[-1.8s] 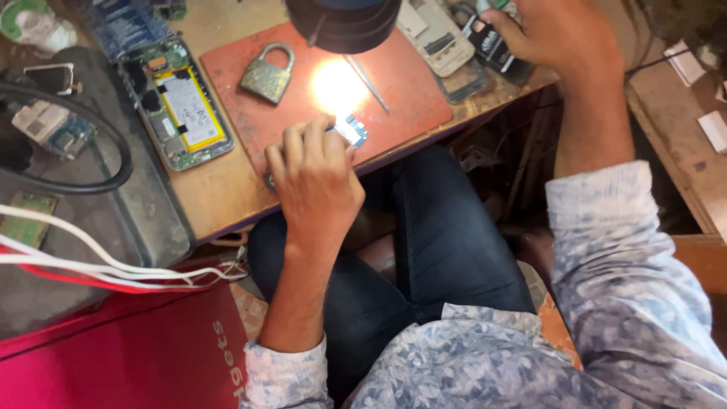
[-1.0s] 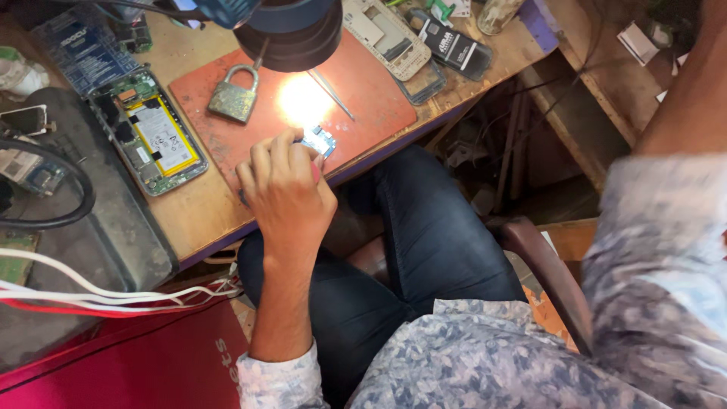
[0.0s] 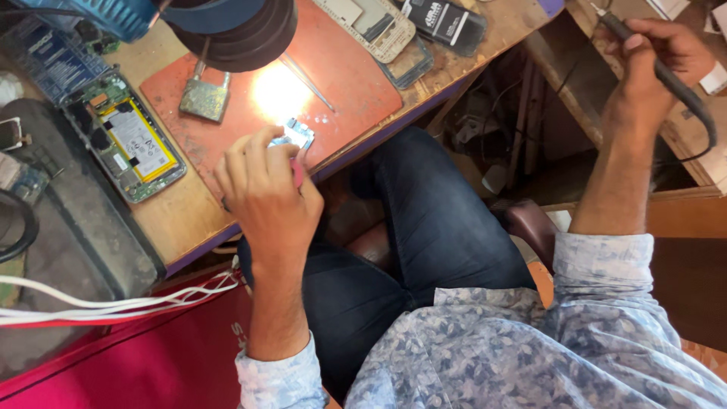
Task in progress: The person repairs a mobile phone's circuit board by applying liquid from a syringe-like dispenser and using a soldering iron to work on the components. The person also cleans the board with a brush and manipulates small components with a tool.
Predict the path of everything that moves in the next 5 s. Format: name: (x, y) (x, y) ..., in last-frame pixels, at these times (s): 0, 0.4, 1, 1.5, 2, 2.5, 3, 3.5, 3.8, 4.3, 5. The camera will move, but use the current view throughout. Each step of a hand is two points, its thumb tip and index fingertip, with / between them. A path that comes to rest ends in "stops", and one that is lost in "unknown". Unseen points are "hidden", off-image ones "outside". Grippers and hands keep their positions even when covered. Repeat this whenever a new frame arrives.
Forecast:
black soldering iron: (657, 68) (654, 59) (658, 81) (649, 79) (646, 77) (637, 81) (633, 81) (633, 82) (630, 82) (630, 83) (629, 89)
small pink wire spool: (296, 173) (354, 184) (525, 92) (535, 41) (528, 40) (527, 39) (525, 38) (524, 34) (523, 34) (522, 34) (526, 29)
blue phone circuit board: (291, 139) (250, 183) stops
left hand: (300, 158)/(295, 153) (367, 164)/(361, 162) (537, 80)/(535, 75) (544, 33)/(545, 26) (543, 29)/(540, 21) (543, 24)/(537, 20) (543, 22)/(535, 20) (547, 21)/(534, 23) (545, 21)/(532, 25) (545, 24)/(532, 26) (550, 24)/(536, 27)
right hand: (635, 29)/(632, 26) (639, 31)/(643, 25) (624, 43)/(624, 36) (613, 43)/(611, 35) (608, 45)/(608, 37) (596, 50)/(599, 39) (596, 51)/(599, 38) (592, 51)/(595, 37) (590, 52)/(595, 37) (594, 53)/(597, 40) (590, 58)/(595, 46)

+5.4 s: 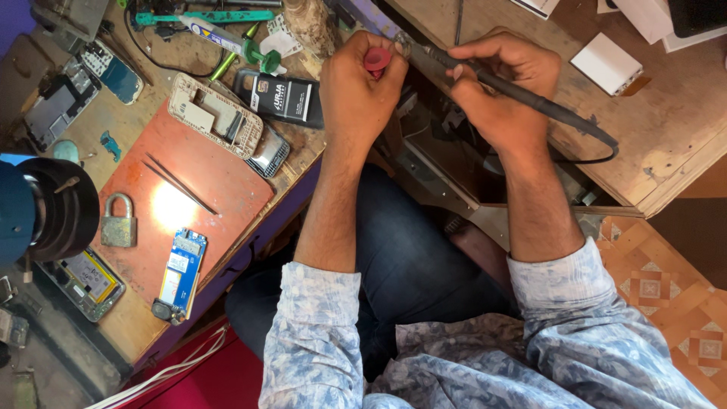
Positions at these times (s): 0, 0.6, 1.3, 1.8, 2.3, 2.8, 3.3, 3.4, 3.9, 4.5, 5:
black soldering iron: (511, 91) (527, 83) (538, 111) (329, 247) (295, 214) (296, 208) (281, 213) (277, 211) (276, 224) (287, 222) (283, 223)
small pink wire spool: (376, 60) (369, 74) (318, 290) (212, 272) (220, 260) stops
left hand: (400, 48)/(391, 53) (392, 56)/(384, 60) (352, 251)/(334, 255) (213, 252)/(204, 261) (217, 250)/(207, 256) (213, 247)/(206, 254) (215, 253)/(203, 260) (215, 252)/(203, 260) (217, 249)/(206, 255) stops
right hand: (458, 66)/(455, 53) (483, 48)/(478, 41) (494, 65)/(491, 54) (286, 235)/(287, 216) (261, 211)/(253, 207) (264, 212)/(254, 208) (253, 219)/(253, 208) (252, 219)/(253, 209) (252, 224)/(249, 212) (264, 223)/(252, 215) (262, 227)/(250, 217)

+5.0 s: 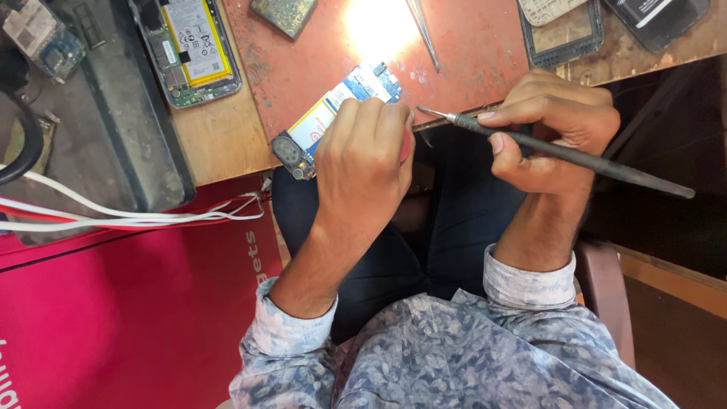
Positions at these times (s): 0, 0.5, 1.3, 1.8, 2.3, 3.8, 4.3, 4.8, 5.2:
black soldering iron: (552, 148) (552, 150) (553, 152) (554, 151) (522, 124) (470, 199) (454, 210) (450, 213) (445, 211)
small pink wire spool: (406, 145) (407, 145) (406, 145) (406, 145) (353, 138) hidden hidden hidden hidden
blue phone circuit board: (331, 114) (331, 114) (331, 114) (331, 114) (365, 90) (384, 109) stops
left hand: (411, 120)/(400, 124) (411, 122)/(400, 128) (411, 123)/(400, 127) (411, 123)/(400, 127) (370, 112)/(355, 112) (360, 109)/(359, 108) (367, 107)/(365, 108) (363, 101)/(361, 106) (368, 101)/(365, 105)
right hand: (494, 133)/(493, 112) (494, 131)/(494, 111) (495, 132)/(493, 114) (499, 131)/(495, 111) (482, 93)/(483, 68) (441, 151)/(438, 141) (424, 156)/(422, 146) (421, 159)/(420, 149) (416, 160)/(416, 150)

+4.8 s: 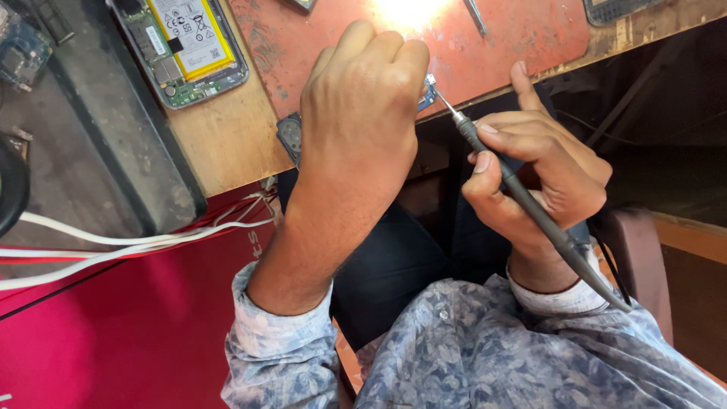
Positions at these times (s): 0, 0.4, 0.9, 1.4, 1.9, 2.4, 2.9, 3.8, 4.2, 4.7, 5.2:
black soldering iron: (525, 199) (519, 198) (520, 202) (516, 205) (526, 202) (570, 200) (540, 131) (516, 191) (533, 187) (540, 177) (542, 176)
small pink wire spool: hidden hidden hidden hidden hidden hidden (400, 116) (380, 192) (387, 188) (386, 193) (381, 179)
blue phone circuit board: (427, 93) (430, 91) (431, 93) (432, 92) (433, 93) (430, 92) (423, 74) (350, 97) stops
left hand: (407, 78)/(405, 84) (412, 78)/(409, 83) (413, 77)/(410, 85) (412, 78)/(411, 83) (410, 79)/(411, 84) (409, 81)/(410, 86) (405, 88)/(403, 89) (436, 193)/(423, 190) (444, 210)/(432, 184) (447, 207)/(434, 166) (426, 176)/(414, 171)
right hand: (484, 140)/(483, 129) (478, 142)/(480, 130) (475, 144)/(481, 130) (472, 148)/(478, 133) (475, 145)/(481, 125) (527, 142)/(526, 123) (468, 110)/(509, 68) (439, 203)/(488, 165) (462, 190)/(510, 160) (472, 170)/(523, 142) (476, 159)/(528, 135)

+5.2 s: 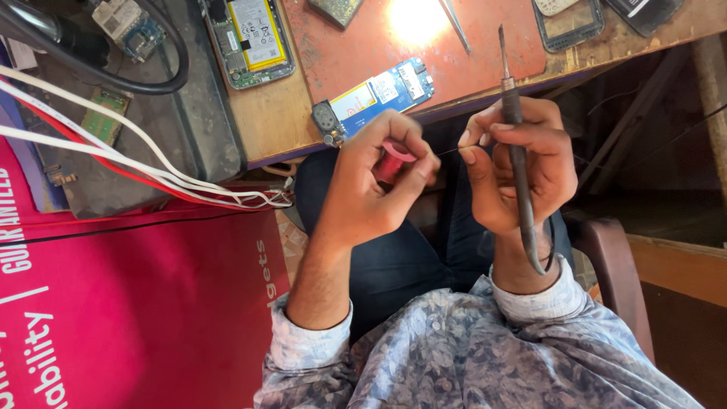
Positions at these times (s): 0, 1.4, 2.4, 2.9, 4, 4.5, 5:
black soldering iron: (518, 159) (507, 139) (514, 138) (515, 145) (510, 146) (512, 147) (523, 145)
small pink wire spool: (392, 161) (397, 104) (400, 102) stops
blue phone circuit board: (373, 100) (416, 76) (413, 73) stops
left hand: (428, 161)/(419, 155) (410, 101)/(406, 79) (406, 96)/(402, 81) stops
right hand: (467, 148)/(505, 126) (487, 98)/(497, 78) (474, 99)/(477, 89) (474, 101)/(475, 98) (461, 100)/(462, 93) (466, 102)/(465, 92) (475, 97)/(474, 93)

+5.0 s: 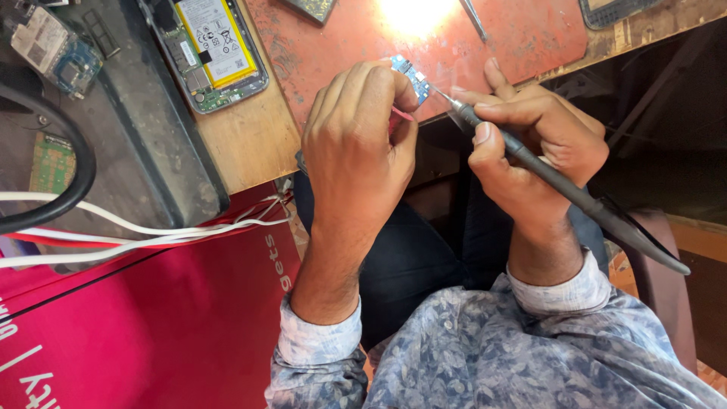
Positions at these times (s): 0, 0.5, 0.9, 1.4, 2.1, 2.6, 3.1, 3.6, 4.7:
black soldering iron: (550, 174) (537, 179) (536, 183) (532, 185) (536, 183) (543, 183) (536, 183) (508, 150) (501, 150)
small pink wire spool: (399, 118) (395, 116) (398, 115) (399, 115) (401, 117) (400, 117) (399, 117) (383, 118) (390, 124)
blue phone circuit board: (410, 81) (411, 84) (414, 84) (412, 83) (411, 85) (409, 86) (409, 86) (403, 89) (417, 97)
right hand: (488, 114)/(487, 107) (475, 119)/(474, 107) (475, 119)/(476, 113) (470, 118)/(473, 110) (474, 120)/(474, 112) (475, 114)/(475, 108) (475, 117)/(475, 112) (475, 96)/(477, 75) (435, 102)/(469, 85)

